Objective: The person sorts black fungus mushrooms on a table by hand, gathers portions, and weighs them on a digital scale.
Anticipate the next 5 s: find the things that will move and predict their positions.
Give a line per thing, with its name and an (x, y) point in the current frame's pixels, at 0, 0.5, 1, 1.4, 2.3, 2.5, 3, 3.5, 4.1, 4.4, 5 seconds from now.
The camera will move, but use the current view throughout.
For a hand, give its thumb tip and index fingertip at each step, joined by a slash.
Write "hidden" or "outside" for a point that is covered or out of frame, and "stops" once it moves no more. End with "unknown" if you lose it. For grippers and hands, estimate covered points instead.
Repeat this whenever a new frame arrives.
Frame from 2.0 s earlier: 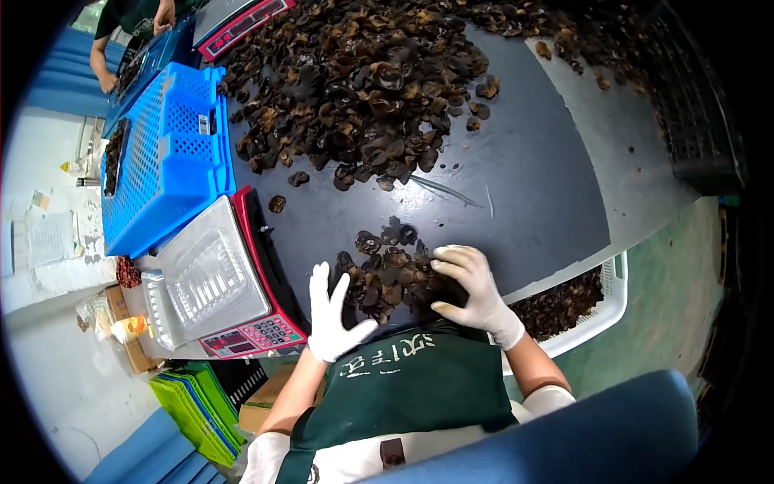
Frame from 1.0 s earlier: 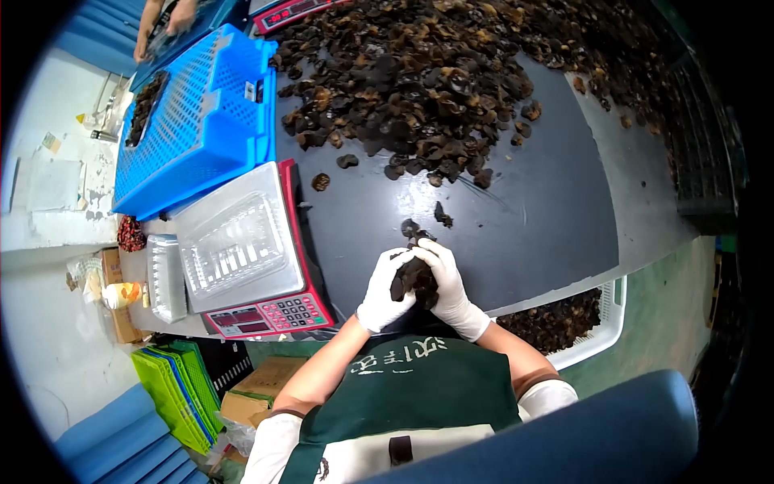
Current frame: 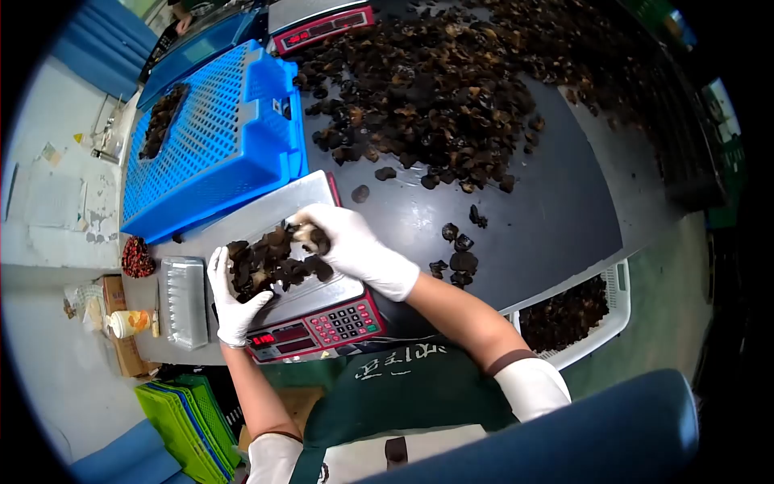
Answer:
clear plastic tray: (278, 258) (278, 258) (278, 258) (278, 258) (278, 258) (278, 258) (278, 258) (278, 258) (278, 258) (270, 262) (257, 230)
portion of black fungus: (273, 259) (281, 259) (281, 259) (281, 259) (282, 257) (277, 257) (288, 254) (273, 259) (288, 254) (272, 261) (257, 228)
left hand: (275, 294)/(226, 248) (301, 317)/(257, 284) (474, 269)/(463, 222) (474, 307)/(478, 296) (256, 257)/(244, 243) (261, 268)/(243, 240) (269, 270)/(254, 242) (227, 274)/(210, 246) (268, 279)/(241, 244) (235, 286)/(211, 258) (202, 277)/(202, 267)
right hand: (298, 247)/(293, 218) (456, 213)/(452, 197) (611, 271)/(618, 261) (511, 183)/(517, 165) (292, 252)/(281, 222) (283, 251)/(269, 218) (322, 242)/(304, 231) (350, 249)/(359, 243) (325, 262)/(305, 239) (301, 267)/(279, 239) (306, 203)/(299, 184)

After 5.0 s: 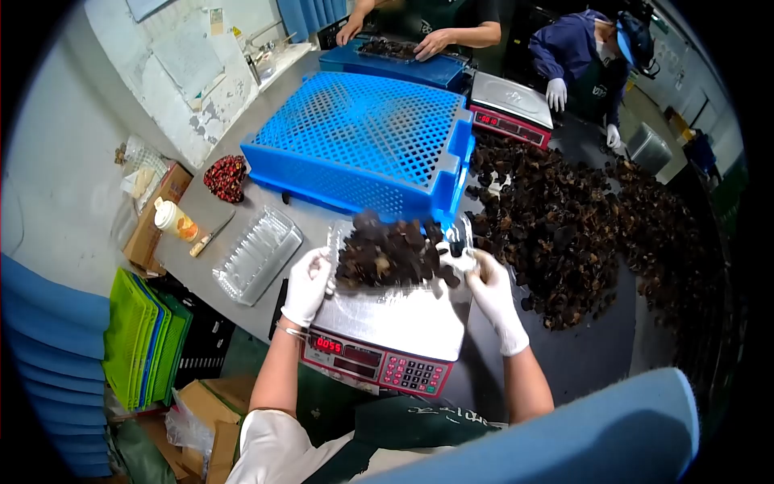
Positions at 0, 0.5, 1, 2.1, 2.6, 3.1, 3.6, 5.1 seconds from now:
clear plastic tray: (393, 257) (361, 143) (355, 87) stops
clear plastic tray: (258, 255) (258, 255) (259, 255) (382, 298) (401, 298) stops
portion of black fungus: (389, 254) (360, 141) (356, 85) stops
portion of black fungus: hidden hidden hidden hidden (554, 297) (558, 322) (530, 338) (529, 368)
left hand: (329, 261)/(331, 251) (311, 172)/(304, 164) (269, 261)/(266, 258) (352, 336)/(358, 321) (518, 334)/(523, 316) (551, 300)/(549, 276) (501, 363)/(510, 344) (523, 337)/(533, 314)
right hand: (466, 271)/(466, 253) (432, 211)/(427, 203) (528, 302)/(521, 294) (528, 366)/(524, 358) (578, 293)/(594, 284) (571, 334)/(581, 321) (550, 358)/(565, 333) (547, 344)/(557, 325)

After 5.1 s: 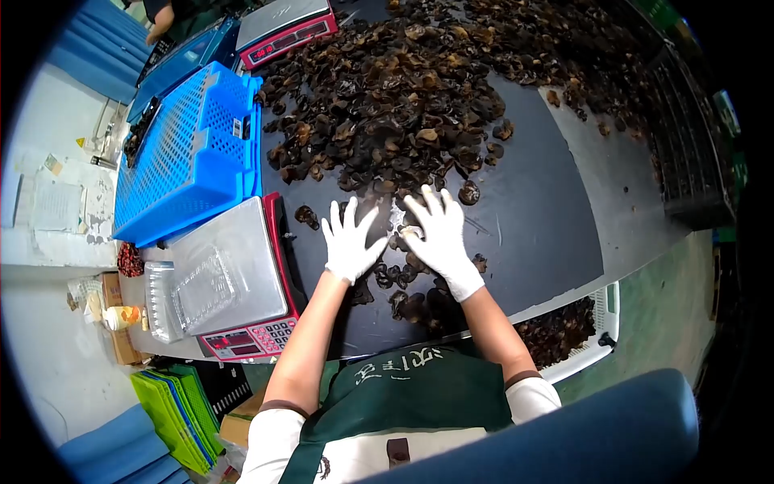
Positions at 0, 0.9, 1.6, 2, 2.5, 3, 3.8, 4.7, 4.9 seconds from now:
portion of black fungus: (409, 272) (396, 262) (396, 262) (386, 266) (406, 263) (419, 263) (403, 269) (387, 266) (383, 279)
left hand: (381, 241)/(376, 210) (331, 243)/(311, 222) (332, 220)/(308, 204) (351, 252)/(350, 245) (356, 240)/(358, 232) (398, 259)/(397, 245) (388, 259)/(388, 252) (376, 272)/(350, 231) (391, 309)/(374, 259)
right hand: (408, 237)/(407, 209) (518, 277)/(506, 291) (453, 236)/(450, 226) (400, 243)/(394, 235) (582, 255)/(587, 248) (554, 319)/(556, 319) (423, 264)/(423, 244) (398, 303)/(410, 249) (390, 302)/(377, 259)

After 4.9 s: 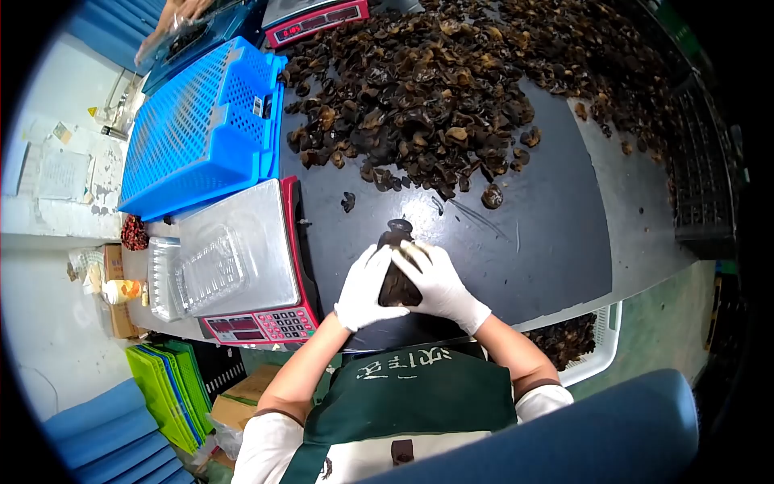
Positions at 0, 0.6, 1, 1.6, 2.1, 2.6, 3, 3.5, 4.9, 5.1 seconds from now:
clear plastic tray: (213, 269) (213, 269) (213, 269) (213, 269) (213, 269) (238, 257) (175, 124) stops
portion of black fungus: (399, 276) (407, 263) (389, 275) (215, 266) (251, 250) (257, 254) (175, 122) stops
small handful of black fungus: hidden hidden hidden hidden (239, 304) (239, 304) (239, 304) (352, 265) (311, 276) (345, 262)
left hand: (404, 307)/(393, 255) (368, 247)/(387, 239) (315, 262)/(349, 253) (203, 275)/(199, 258) (216, 287)/(196, 248) (221, 298)/(194, 244) (190, 303)/(170, 263) (181, 299)/(170, 282) (146, 214)/(139, 206) (163, 269)/(158, 264)
right hand: (404, 300)/(396, 255) (440, 245)/(430, 244) (448, 243)/(419, 245) (364, 235)/(344, 235) (207, 265)/(203, 248) (227, 295)/(204, 241) (254, 251)/(250, 213) (380, 247)/(372, 237) (246, 188)/(249, 178) (369, 201)/(363, 191)

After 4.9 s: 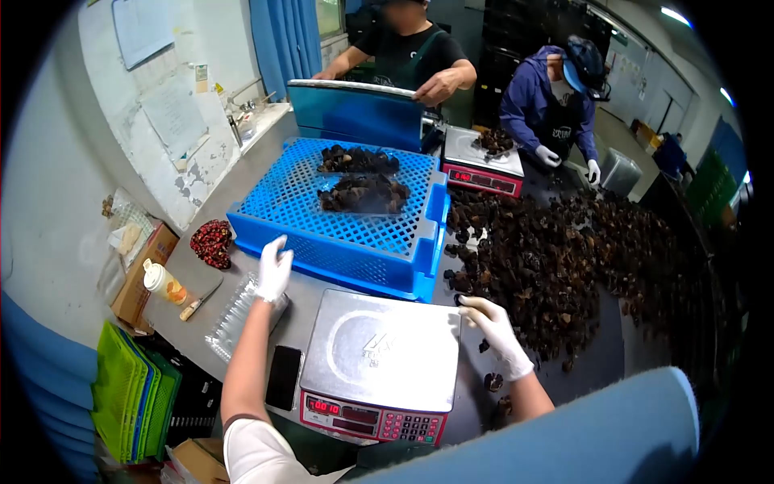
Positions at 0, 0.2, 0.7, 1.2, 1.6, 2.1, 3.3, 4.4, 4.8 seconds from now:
clear plastic tray: (244, 317) (248, 317) (244, 315) (363, 351) (378, 356) stops
small handful of black fungus: (497, 391) (508, 387) (514, 401) (510, 372) (506, 369) (517, 404) (533, 407) (363, 357) (368, 355)
left hand: (289, 253)/(282, 239) (264, 314)/(260, 305) (245, 321)/(243, 324) (332, 379)/(338, 372) (441, 436)/(454, 421) (502, 390)/(515, 375) (495, 433)/(506, 422) (346, 343)/(343, 328) (344, 351)/(337, 329)
right hand: (465, 311)/(461, 302) (525, 350)/(520, 342) (534, 391)/(536, 383) (481, 349)/(510, 325) (486, 351)/(488, 345) (538, 405)/(542, 391) (535, 408)/(537, 401) (379, 366)/(379, 350) (470, 381)/(470, 371)

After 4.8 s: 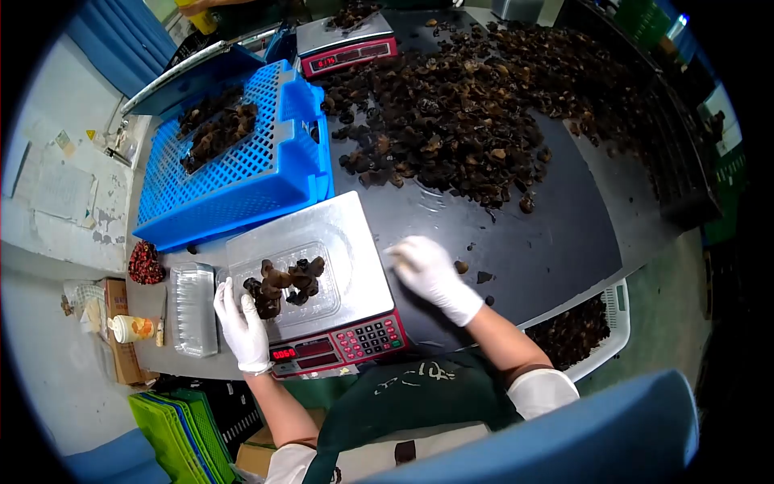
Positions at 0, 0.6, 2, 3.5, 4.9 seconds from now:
large heap of black fungus: (438, 127) (438, 127) (438, 127) (438, 127) (429, 146)
left hand: (246, 296)/(232, 278) (436, 302)/(440, 282) (302, 286)/(290, 265) (535, 259)/(533, 235) (363, 163)/(342, 161)
right hand: (397, 267)/(391, 256) (497, 299)/(491, 289) (519, 276)/(541, 257) (625, 270)/(632, 260) (552, 145)/(558, 135)

